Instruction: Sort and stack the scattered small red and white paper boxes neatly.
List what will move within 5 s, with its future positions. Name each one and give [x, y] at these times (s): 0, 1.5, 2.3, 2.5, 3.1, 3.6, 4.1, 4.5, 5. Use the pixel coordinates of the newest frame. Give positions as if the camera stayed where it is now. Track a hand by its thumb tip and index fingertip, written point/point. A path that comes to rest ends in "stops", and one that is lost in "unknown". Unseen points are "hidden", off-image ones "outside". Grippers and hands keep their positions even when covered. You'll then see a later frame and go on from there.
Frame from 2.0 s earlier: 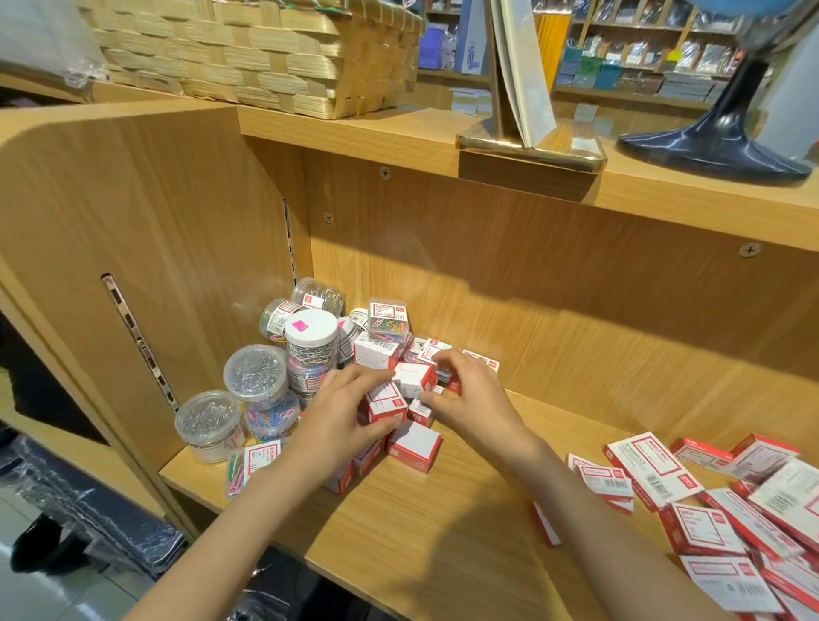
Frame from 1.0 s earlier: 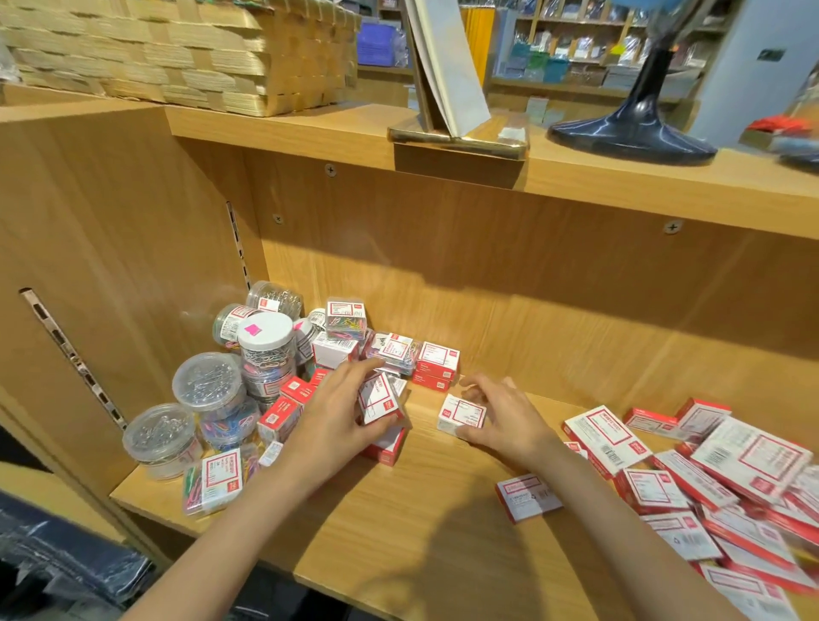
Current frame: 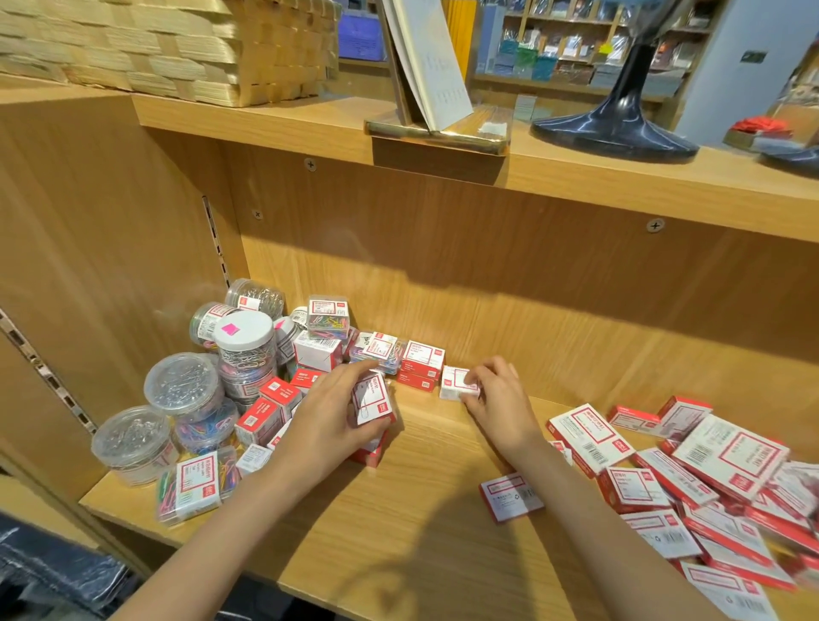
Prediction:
small red and white box: [371, 398] hidden [460, 370] stops
small red and white box: [368, 396] [368, 396] [425, 430] [421, 441] [422, 433] [422, 414] [476, 414] [468, 404] [469, 408]
small red and white box: [370, 452] [370, 452] [372, 442] [370, 442] [384, 434] [374, 432] [351, 429] stops
left hand: [389, 417]/[380, 358] [331, 403]/[332, 375] [366, 458]/[378, 433] [368, 457]/[382, 423] [410, 438]/[410, 412] [393, 444]/[391, 413] [407, 409]/[407, 389] [403, 409]/[414, 380] [428, 438]/[457, 403]
right hand: [464, 389]/[467, 377] [422, 370]/[428, 371] [417, 455]/[438, 424] [409, 441]/[443, 426] [425, 437]/[429, 415] [435, 430]/[441, 409] [489, 428]/[485, 395] [468, 419]/[472, 373] [464, 384]/[469, 364]

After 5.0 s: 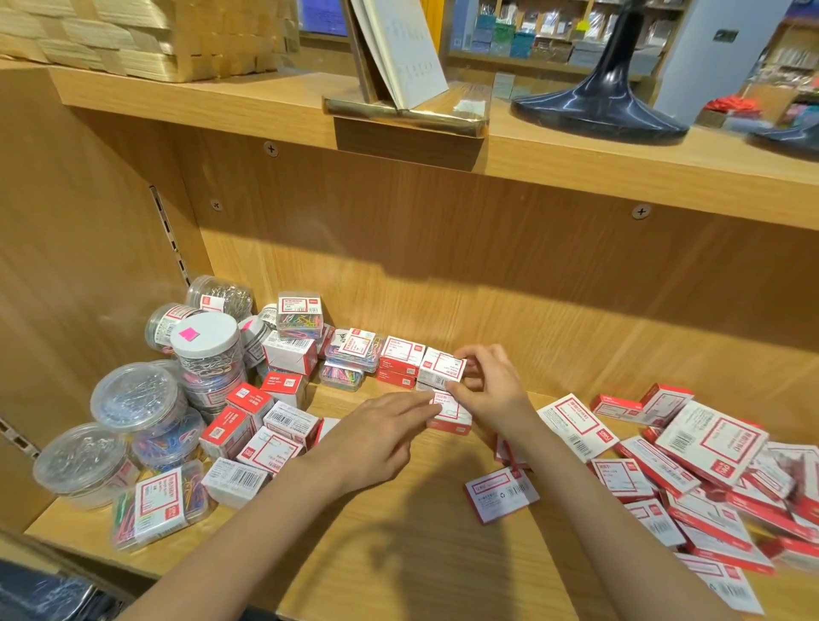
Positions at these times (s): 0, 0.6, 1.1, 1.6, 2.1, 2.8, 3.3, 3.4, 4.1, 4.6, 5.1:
small red and white box: [433, 385] [447, 394] [446, 389] [438, 382] stops
small red and white box: [450, 412] [399, 425] [392, 418] [391, 418] [413, 411] [474, 407] [475, 391] stops
small red and white box: [328, 429] [328, 429] [328, 429] [328, 429] [328, 429] [328, 429] [328, 429] [328, 429] [362, 421] [387, 414] [449, 412]
small red and white box: [290, 423] [290, 423] [290, 423] [290, 423] [290, 423] [290, 423] [290, 423] [290, 423] [290, 423] [315, 431] [301, 424]
left hand: [409, 439]/[439, 401] [393, 448]/[381, 425] [393, 430]/[375, 410] [387, 433]/[377, 410] [399, 425]/[397, 399] [395, 433]/[401, 396] [423, 420]/[435, 383] [424, 418]/[438, 374] [375, 411]/[371, 404] [304, 450]/[311, 422] [435, 434]/[444, 390]
right hand: [446, 380]/[450, 359] [422, 401]/[442, 355] [432, 395]/[455, 354] [442, 380]/[455, 355] [432, 420]/[438, 378] [477, 418]/[478, 390] [476, 397]/[469, 371] [479, 394]/[469, 368] [446, 387]/[441, 374] [378, 418]/[386, 405] [453, 420]/[453, 400]

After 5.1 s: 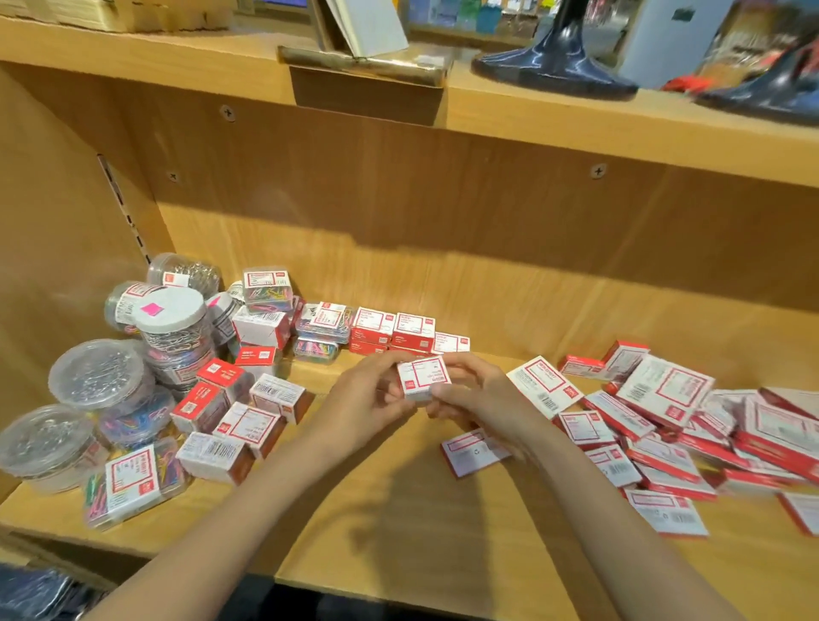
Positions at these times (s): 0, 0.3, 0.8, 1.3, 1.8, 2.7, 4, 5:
small red and white box: [424, 376] [466, 344] [442, 344] [455, 336] stops
small red and white box: [279, 397] [279, 397] [279, 397] [284, 390] [355, 364] [358, 367] [379, 374] [360, 369]
small red and white box: [250, 428] [250, 428] [250, 428] [259, 424] [283, 415] [371, 412] [368, 413] [368, 348]
small red and white box: [214, 457] [214, 457] [214, 457] hidden hidden [322, 433] [320, 410] [313, 414]
small red and white box: [200, 407] [200, 407] [200, 407] [200, 407] [200, 407] [245, 415] [248, 402] [259, 405]
left hand: [410, 398]/[418, 355] [401, 371]/[410, 337] [364, 360]/[362, 348] [255, 428]/[250, 407] [280, 446]/[289, 418] [331, 463]/[330, 424] [339, 409]/[335, 376] [315, 415]/[313, 387]
right hand: [427, 382]/[427, 365] [470, 361]/[475, 328] [432, 340]/[424, 325] [299, 397]/[300, 381] [373, 383]/[376, 366] [373, 391]/[381, 383] [372, 394]/[388, 374] [377, 368]/[376, 335]

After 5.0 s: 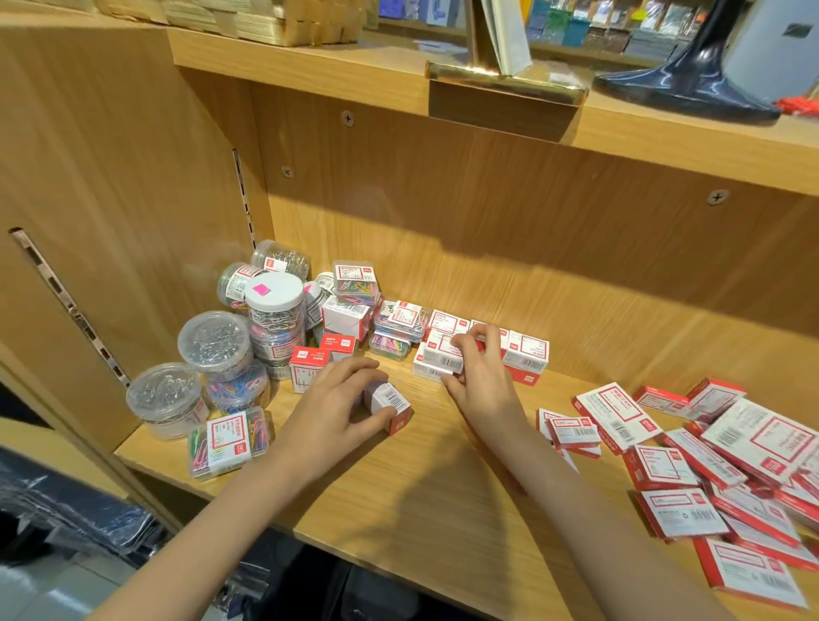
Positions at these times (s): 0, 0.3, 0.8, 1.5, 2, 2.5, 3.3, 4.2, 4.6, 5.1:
small red and white box: [389, 406] [387, 403] [420, 389] [453, 405] [489, 384] [473, 378] stops
small red and white box: [341, 390] [345, 391] [346, 395] [391, 418] [397, 407] [440, 399] [483, 364] [500, 364] [486, 355] [481, 362]
left hand: [395, 407]/[390, 380] [350, 404]/[354, 387] [351, 428]/[340, 397] [380, 386]/[378, 376] [394, 400]/[393, 372] [431, 410]/[438, 373] [411, 362]/[433, 332] [423, 361]/[431, 341] [420, 360]/[429, 337] [431, 363]/[429, 338]
right hand: [449, 371]/[451, 339] [453, 371]/[448, 342] [425, 405]/[429, 387] [452, 422]/[460, 388] [494, 396]/[500, 376] [468, 411]/[476, 382] [493, 386]/[489, 349] [486, 374]/[508, 357] [493, 353]/[491, 337] [487, 380]/[487, 355]

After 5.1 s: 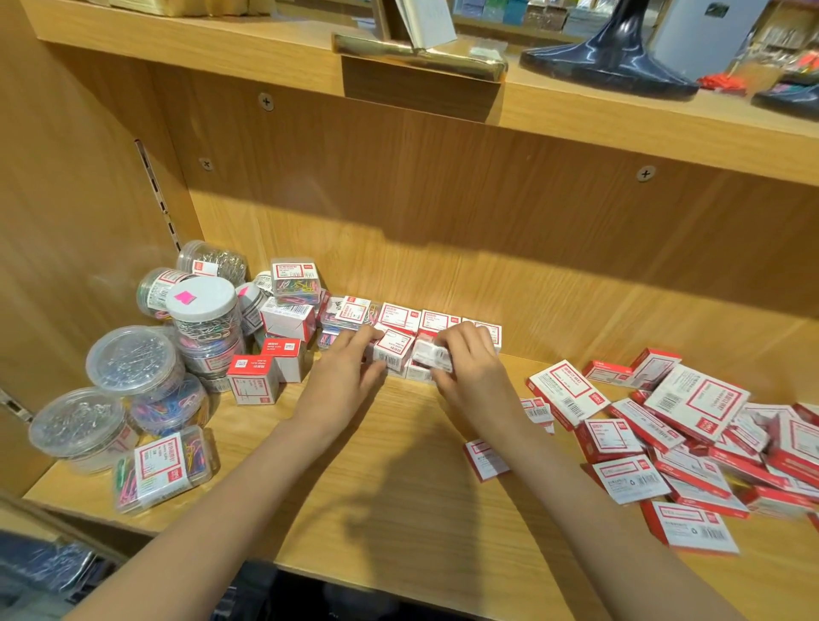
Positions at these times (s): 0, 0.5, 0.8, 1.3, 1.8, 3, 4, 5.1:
small red and white box: [252, 379] [252, 379] [252, 379] [257, 381] [337, 413] [433, 419] [465, 382] hidden
small red and white box: [284, 357] [284, 357] [284, 357] [282, 359] [393, 410] [463, 400] [472, 359] [481, 359]
left hand: [383, 359]/[379, 333] [392, 355]/[381, 334] [368, 371]/[371, 323] [245, 421]/[243, 368] [322, 427]/[323, 396] [412, 423]/[410, 375] [402, 369]/[394, 336] [286, 391]/[280, 357]
right hand: [440, 370]/[438, 346] [440, 374]/[442, 351] [437, 366]/[441, 341] [296, 394]/[275, 341] [395, 428]/[385, 394] [452, 433]/[467, 395] [488, 382]/[476, 349] [379, 340]/[375, 315]

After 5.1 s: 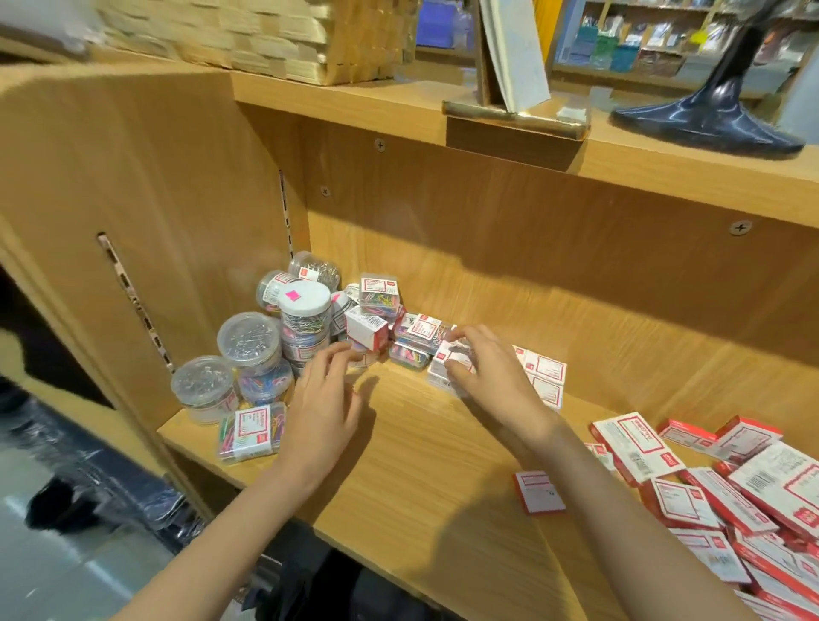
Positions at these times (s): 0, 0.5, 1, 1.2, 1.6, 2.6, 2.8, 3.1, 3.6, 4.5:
small red and white box: [366, 328] [366, 328] [366, 328] [366, 328] [364, 328] [470, 332] [465, 329] stops
small red and white box: hidden hidden hidden hidden hidden [377, 304] [377, 304] [377, 304] [386, 283] [510, 344]
clear case of colored paper clips: [252, 431] [265, 428] [351, 418] [355, 409] [352, 397] hidden hidden hidden hidden [331, 390]
clear case of colored paper clips: [379, 292] [379, 292] [379, 292] [376, 296] [375, 292] [368, 310] [367, 309] [374, 341] [358, 344] hidden
left hand: [359, 386]/[358, 356] [285, 433]/[272, 409] [345, 437]/[351, 412] [344, 427]/[356, 397] [344, 412]/[354, 382] [372, 375]/[386, 323] [375, 371]/[390, 326] [374, 381]/[381, 361] [358, 386]/[357, 373] [410, 396]/[427, 365]
right hand: [445, 357]/[445, 334] [331, 402]/[341, 378] [366, 341]/[382, 283] [352, 317]/[367, 281] [363, 326]/[386, 315] [480, 347]/[481, 335] [476, 340]/[478, 332] [422, 312]/[426, 302] [394, 295]/[400, 278] [527, 356]/[532, 344]

